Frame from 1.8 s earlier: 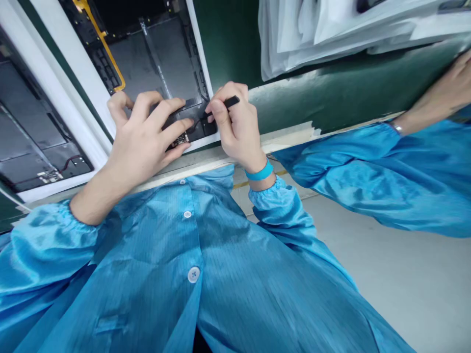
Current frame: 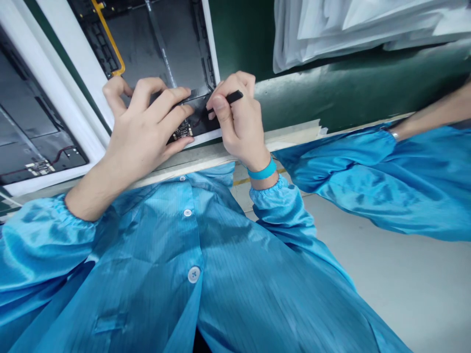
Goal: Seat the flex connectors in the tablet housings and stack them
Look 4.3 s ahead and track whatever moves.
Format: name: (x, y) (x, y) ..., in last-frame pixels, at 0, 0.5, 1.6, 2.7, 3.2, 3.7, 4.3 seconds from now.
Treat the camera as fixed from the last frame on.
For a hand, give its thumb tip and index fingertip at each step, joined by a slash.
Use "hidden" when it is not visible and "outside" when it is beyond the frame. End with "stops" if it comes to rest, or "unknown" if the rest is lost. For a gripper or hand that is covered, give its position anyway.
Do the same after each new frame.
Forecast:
black plastic spudger: (227, 101) (225, 104) (239, 92) (207, 195) (213, 126) (136, 165) (253, 152)
black tablet housing on white sheet: (153, 39) (153, 39) (153, 39) (155, 69) hidden hidden hidden
left hand: (187, 140)/(204, 112) (188, 138)/(203, 113) (190, 139)/(198, 110) outside outside outside unknown
right hand: (218, 96)/(207, 116) (213, 99)/(205, 117) (233, 81)/(218, 106) (206, 177)/(198, 197) (206, 100)/(206, 135) (94, 159)/(121, 169) (282, 124)/(228, 158)

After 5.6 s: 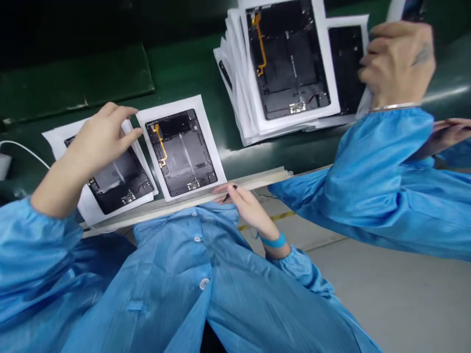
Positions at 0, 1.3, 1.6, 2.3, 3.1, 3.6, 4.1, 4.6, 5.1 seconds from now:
black plastic spudger: (230, 193) (222, 172) (221, 173) (217, 177) (216, 177) (214, 177) (214, 177) (215, 172) (219, 167)
left hand: (151, 134)/(146, 119) (198, 188)/(207, 179) (193, 190)/(201, 183) (199, 188)/(199, 185) (195, 193)/(200, 184) (192, 189)/(198, 181) (199, 188)/(194, 185) (196, 190)/(199, 183) (197, 191)/(203, 181)
right hand: (227, 184)/(213, 192) (215, 172)/(214, 176) (216, 171)/(210, 177) (211, 175)/(208, 182) (211, 176)/(206, 181) (209, 176)/(204, 181) (209, 176)/(204, 181) (209, 171)/(206, 177) (215, 165)/(209, 173)

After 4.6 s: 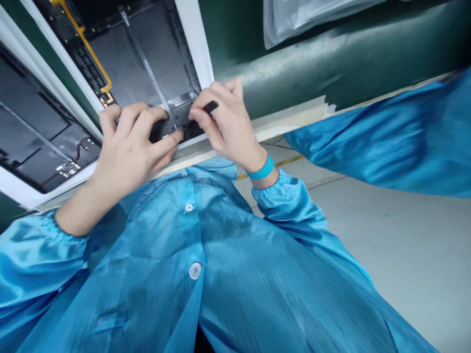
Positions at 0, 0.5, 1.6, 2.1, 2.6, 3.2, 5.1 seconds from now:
black plastic spudger: (204, 112) (210, 100) (210, 108) (214, 104) (205, 115) (224, 95) (215, 103)
left hand: (175, 147)/(179, 135) (177, 150)/(185, 131) (179, 148)/(192, 123) (179, 146)/(189, 125) (179, 144)/(190, 123) (185, 142)/(197, 115) (189, 143)/(187, 126)
right hand: (190, 111)/(189, 123) (201, 94)/(193, 115) (187, 112)/(194, 121) (200, 98)/(194, 119) (186, 119)/(192, 123) (213, 91)/(199, 111) (193, 102)/(197, 118)

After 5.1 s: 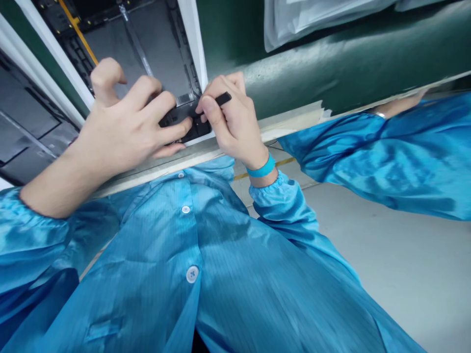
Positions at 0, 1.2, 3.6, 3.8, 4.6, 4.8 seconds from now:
black plastic spudger: (214, 104) (251, 139) (169, 157) (191, 156) outside hidden
black tablet housing on white sheet: (132, 47) (130, 57) outside stops
left hand: (186, 144)/(185, 127) outside unknown
right hand: (191, 103)/(196, 119) (261, 121)/(236, 145) (145, 108)/(161, 158) (183, 104)/(178, 158) unknown

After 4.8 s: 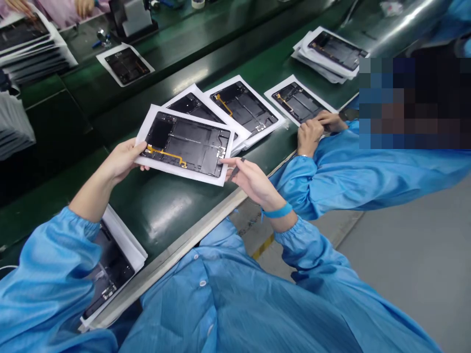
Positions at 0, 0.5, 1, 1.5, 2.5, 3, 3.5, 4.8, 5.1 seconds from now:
black plastic spudger: (237, 169) (193, 243) (198, 236) (185, 208) (188, 210) (188, 216) stops
black tablet housing on white sheet: (186, 144) (152, 202) (157, 202) stops
left hand: (156, 144)/(149, 149) (131, 185)/(124, 191) (136, 206)/(136, 191) (180, 234)/(183, 224) (179, 232)/(182, 224) (172, 234)/(182, 233) (177, 235)/(182, 231) stops
right hand: (236, 159)/(221, 164) (187, 233)/(172, 240) (188, 228)/(188, 242) (177, 209)/(183, 216) (182, 213)/(187, 215) (181, 217)/(184, 224) (181, 218)/(184, 225) stops

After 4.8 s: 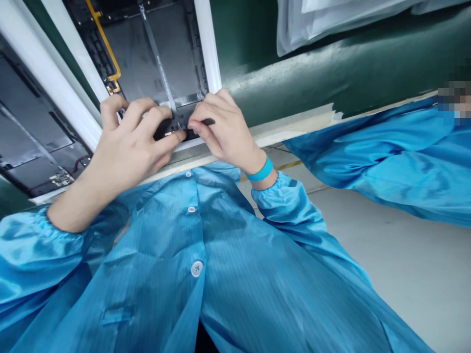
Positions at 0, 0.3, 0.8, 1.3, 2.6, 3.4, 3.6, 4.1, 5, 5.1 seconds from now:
black plastic spudger: (202, 124) (203, 118) (209, 107) (219, 99) (222, 103) stops
left hand: (175, 144)/(183, 134) (176, 146)/(185, 134) (177, 143)/(183, 132) (178, 142)/(187, 131) (185, 140)/(194, 124) stops
right hand: (190, 123)/(187, 133) (190, 116)/(191, 130) (195, 104)/(195, 124) (207, 94)/(200, 117) (215, 95)/(204, 119) (214, 100)/(203, 119) (211, 102)/(202, 119) (212, 100)/(202, 119) (209, 105)/(202, 119) (209, 103)/(201, 119)

